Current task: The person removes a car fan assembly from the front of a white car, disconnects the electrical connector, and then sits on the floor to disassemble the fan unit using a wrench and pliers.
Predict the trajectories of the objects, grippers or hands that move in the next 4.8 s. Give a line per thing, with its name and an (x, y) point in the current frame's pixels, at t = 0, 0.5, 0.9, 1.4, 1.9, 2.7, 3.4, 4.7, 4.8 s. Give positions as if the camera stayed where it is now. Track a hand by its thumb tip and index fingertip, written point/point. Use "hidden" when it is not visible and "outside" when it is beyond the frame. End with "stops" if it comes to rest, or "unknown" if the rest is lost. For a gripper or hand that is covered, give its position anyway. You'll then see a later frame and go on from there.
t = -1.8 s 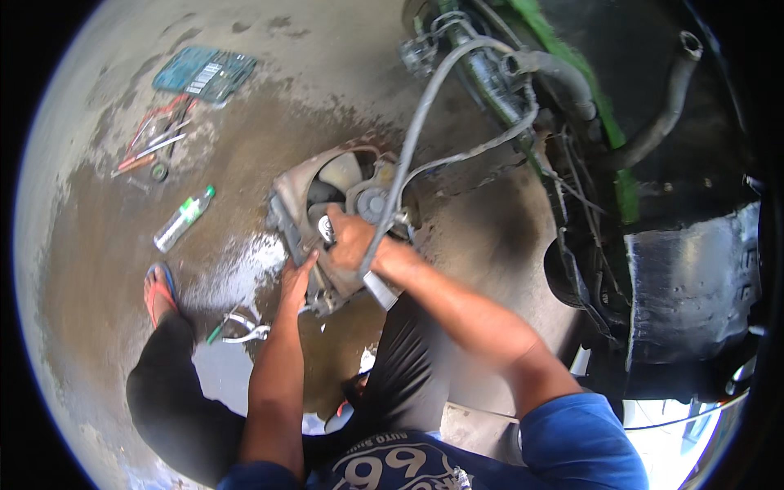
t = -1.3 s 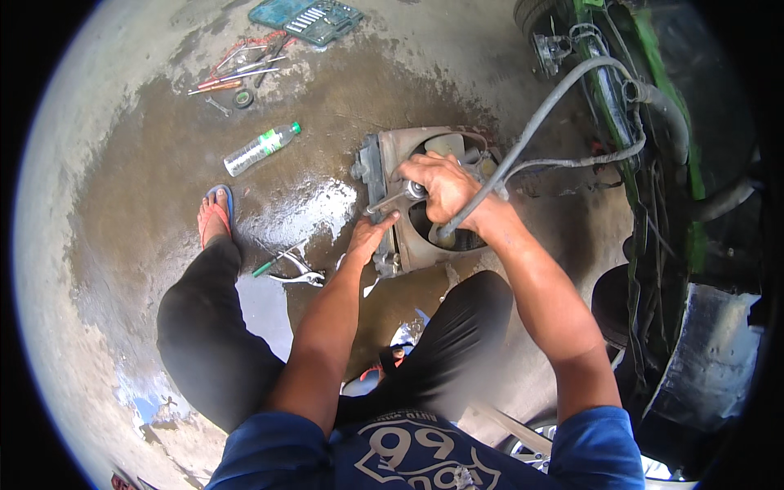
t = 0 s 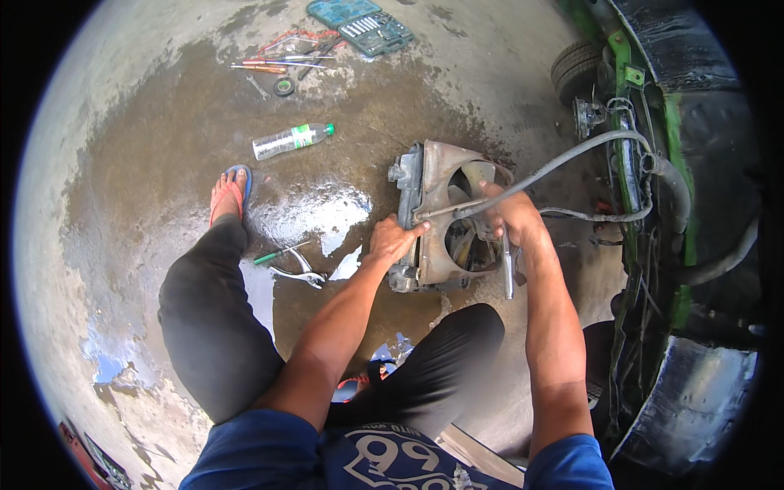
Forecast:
ratchet wrench with extension: (500, 218) (480, 201) (475, 277) (462, 258) (459, 255) (436, 267) (456, 240) (453, 360) (454, 360)
fan assembly with dusty shroud: (468, 213) (463, 215) (470, 216) (472, 213) (470, 209) (465, 224) (475, 225) (511, 250) (511, 250)
black car radiator: (408, 214) (403, 213) (407, 211) (410, 209) (394, 213) (386, 189) (379, 229) stops
left hand: (429, 227)/(397, 226) (423, 226)/(390, 213) (419, 226)/(396, 187) (416, 229)/(404, 184) (380, 226)/(370, 195) (398, 215)/(392, 207) (377, 181)/(379, 187) (303, 271)/(305, 269) (301, 270)/(302, 268)
right hand: (483, 185)/(489, 202) (471, 219)/(462, 206) (463, 267)/(466, 264) (435, 237)/(450, 237) (437, 236)/(443, 241) (409, 245)/(411, 246) (417, 241)/(421, 235) (433, 345)/(429, 347) (434, 343)/(430, 346)

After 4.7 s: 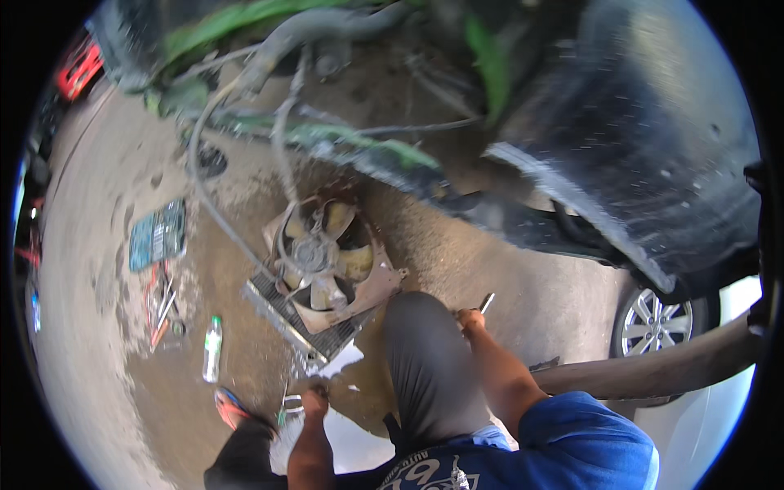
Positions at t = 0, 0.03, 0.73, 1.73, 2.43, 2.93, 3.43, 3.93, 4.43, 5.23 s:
fan assembly with dusty shroud: (326, 260) (326, 260) (326, 260) (326, 260) (326, 260) (326, 260) (336, 265) (348, 374) (77, 210) (194, 32)
left hand: (320, 387)/(321, 384) (319, 387)/(320, 386) (332, 381)/(331, 382) (490, 214)/(489, 191) (456, 195)/(443, 199) (297, 276)/(300, 265) (307, 291)/(315, 309) (304, 396)/(303, 394) unknown
right hand: (457, 316)/(461, 317) (456, 315)/(459, 316) (440, 315)/(445, 316) (438, 318)/(450, 305) (440, 317)/(450, 307) (424, 243)/(429, 233) (377, 233)/(384, 215) (432, 337)/(449, 313) (409, 245)/(382, 266) (329, 150)/(328, 149)

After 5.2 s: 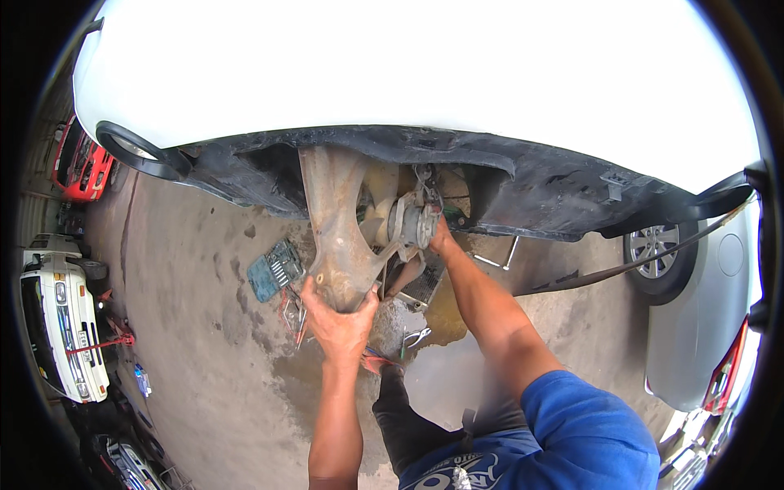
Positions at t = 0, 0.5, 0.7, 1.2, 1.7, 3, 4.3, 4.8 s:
fan assembly with dusty shroud: (368, 220) (352, 229) (354, 229) (377, 211) (372, 216) (389, 209) stops
black car radiator: (419, 284) (419, 284) (419, 284) (419, 284) (419, 284) (390, 276) (453, 424) outside
left hand: (368, 290)/(309, 275) (362, 295)/(303, 294) (383, 299)/(336, 300) (354, 255)/(347, 253) (342, 266)/(336, 257) (419, 363)/(414, 361) (367, 476)/(371, 474) (301, 427)/(303, 427)
right hand: (410, 215)/(407, 211) (408, 182)/(403, 183) (405, 172)/(404, 169) (431, 177)/(429, 168) (481, 303)/(483, 289) (408, 299)/(409, 285) (512, 402)/(528, 392) (519, 483)/(531, 489)

